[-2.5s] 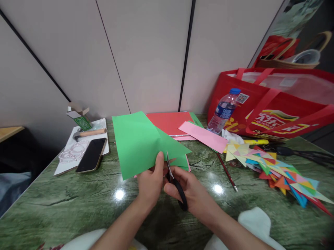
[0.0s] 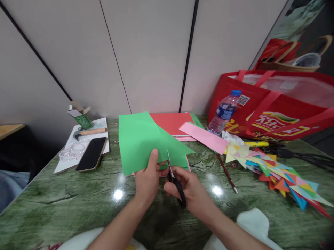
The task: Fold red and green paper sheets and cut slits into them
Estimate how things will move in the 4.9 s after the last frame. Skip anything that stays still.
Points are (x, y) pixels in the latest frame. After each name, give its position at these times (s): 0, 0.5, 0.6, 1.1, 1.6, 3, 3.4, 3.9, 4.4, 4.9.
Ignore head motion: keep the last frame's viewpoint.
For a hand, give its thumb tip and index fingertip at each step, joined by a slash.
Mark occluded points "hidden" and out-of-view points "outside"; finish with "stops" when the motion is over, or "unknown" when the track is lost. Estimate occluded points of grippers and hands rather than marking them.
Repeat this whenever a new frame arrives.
black-handled scissors: (174, 181) (174, 179) (174, 179) (174, 179) (174, 178) (178, 176) (178, 175) stops
left hand: (156, 149)/(162, 156) (156, 148)/(160, 153) (157, 149)/(161, 154) (156, 149)/(161, 155) (157, 149)/(161, 153) (158, 150)/(158, 148) (159, 149)/(159, 147) (160, 149)/(160, 149) (159, 149)/(159, 148) (88, 148)/(137, 135)
right hand: (161, 186)/(163, 179) (162, 187)/(164, 179) (162, 186)/(164, 180) (161, 185)/(164, 180) (161, 185)/(165, 181) (165, 179)/(168, 176) (165, 181)/(168, 175) (164, 179)/(168, 176) (165, 180)/(168, 177) (168, 180)/(170, 176)

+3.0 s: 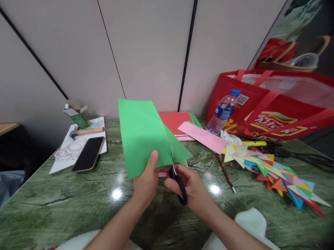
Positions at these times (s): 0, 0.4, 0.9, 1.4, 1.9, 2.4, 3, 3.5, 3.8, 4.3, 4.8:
creased green paper sheet: (151, 139) (152, 140) (151, 140) (151, 141) (154, 140) (149, 145) (148, 147) stops
left hand: (156, 151)/(156, 149) (157, 150)/(157, 147) (158, 150)/(158, 149) (157, 150)/(157, 148) (82, 149)/(134, 134) (138, 149)/(139, 135) (138, 155)/(138, 138) stops
right hand: (162, 180)/(166, 177) (162, 182)/(166, 176) (162, 180)/(166, 177) (163, 181)/(166, 178) (166, 181)/(169, 177) (164, 184)/(167, 183) (167, 189)/(171, 189) (165, 190)/(173, 187) (164, 191)/(173, 188) (164, 188)/(173, 188) (163, 187)/(172, 187)

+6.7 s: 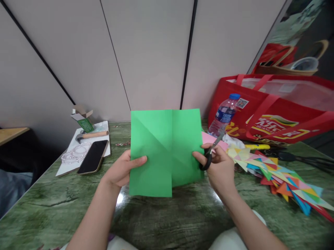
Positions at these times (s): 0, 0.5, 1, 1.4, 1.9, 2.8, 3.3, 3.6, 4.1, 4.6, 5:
creased green paper sheet: (166, 150) (166, 147) (158, 134) (158, 132) (165, 136) (167, 136) (167, 137) stops
black-handled scissors: (211, 150) (208, 150) (187, 172) (184, 181) (186, 177) stops
left hand: (147, 159)/(152, 151) (148, 154)/(151, 146) (144, 147)/(144, 141) (142, 147)/(142, 141) (150, 150)/(150, 145) (152, 152)/(151, 148) stops
right hand: (194, 153)/(202, 149) (194, 155)/(200, 149) (182, 179)/(177, 168) (181, 196)/(170, 171) (177, 187)/(173, 175) (173, 184)/(172, 173) (172, 185)/(172, 173) (172, 186)/(173, 174) (172, 187)/(174, 176) (171, 188)/(176, 178) (171, 188)/(176, 179)

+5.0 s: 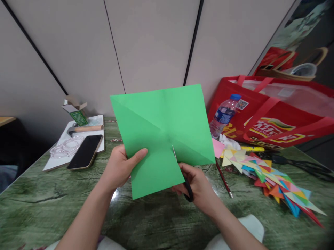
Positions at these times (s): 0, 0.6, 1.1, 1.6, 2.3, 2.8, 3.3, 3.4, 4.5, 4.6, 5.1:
creased green paper sheet: (165, 136) (164, 136) (154, 151) (157, 153) (157, 154) (157, 155) (157, 155) (157, 155) (157, 157) (159, 159) (159, 159)
black-handled scissors: (183, 177) (181, 177) (181, 185) (182, 192) (183, 195) (184, 196) (184, 198) (184, 198) (173, 160) (174, 159) (174, 157)
left hand: (147, 151)/(148, 146) (145, 153)/(146, 145) (142, 148)/(142, 139) (144, 150)/(143, 143) (145, 152)/(143, 143) (145, 152)/(144, 143) (144, 151)/(143, 143) (145, 152)/(142, 143) (147, 154)/(145, 145) (148, 156)/(147, 148) (149, 156)/(147, 147)
right hand: (167, 188)/(173, 179) (168, 185)/(171, 178) (165, 189)/(169, 182) (165, 189)/(163, 176) (164, 189)/(163, 177) (163, 189)/(165, 179) (164, 188)/(165, 180) (164, 186)/(164, 180) (164, 187)/(164, 177) (164, 185)/(164, 173) (164, 185)/(166, 174)

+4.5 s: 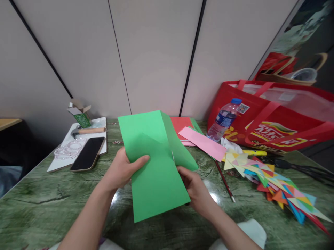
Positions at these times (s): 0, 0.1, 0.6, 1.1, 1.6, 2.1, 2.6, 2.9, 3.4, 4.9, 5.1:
creased green paper sheet: (159, 160) (161, 162) (162, 161) (162, 161) (162, 162) (161, 162) (163, 168) (164, 168) (164, 170) stops
black-handled scissors: (175, 162) (176, 162) (176, 160) (176, 160) (177, 161) (177, 162) (176, 161) (177, 160) (177, 161) (178, 164) (182, 177)
right hand: (166, 189)/(166, 179) (167, 187)/(167, 176) (167, 188)/(168, 176) (167, 187)/(169, 178) (168, 187)/(169, 178) (168, 187)/(169, 179) (167, 189)/(168, 179) (168, 186)/(168, 174) (168, 188)/(168, 175) (170, 182)/(168, 175) (170, 182)/(168, 176)

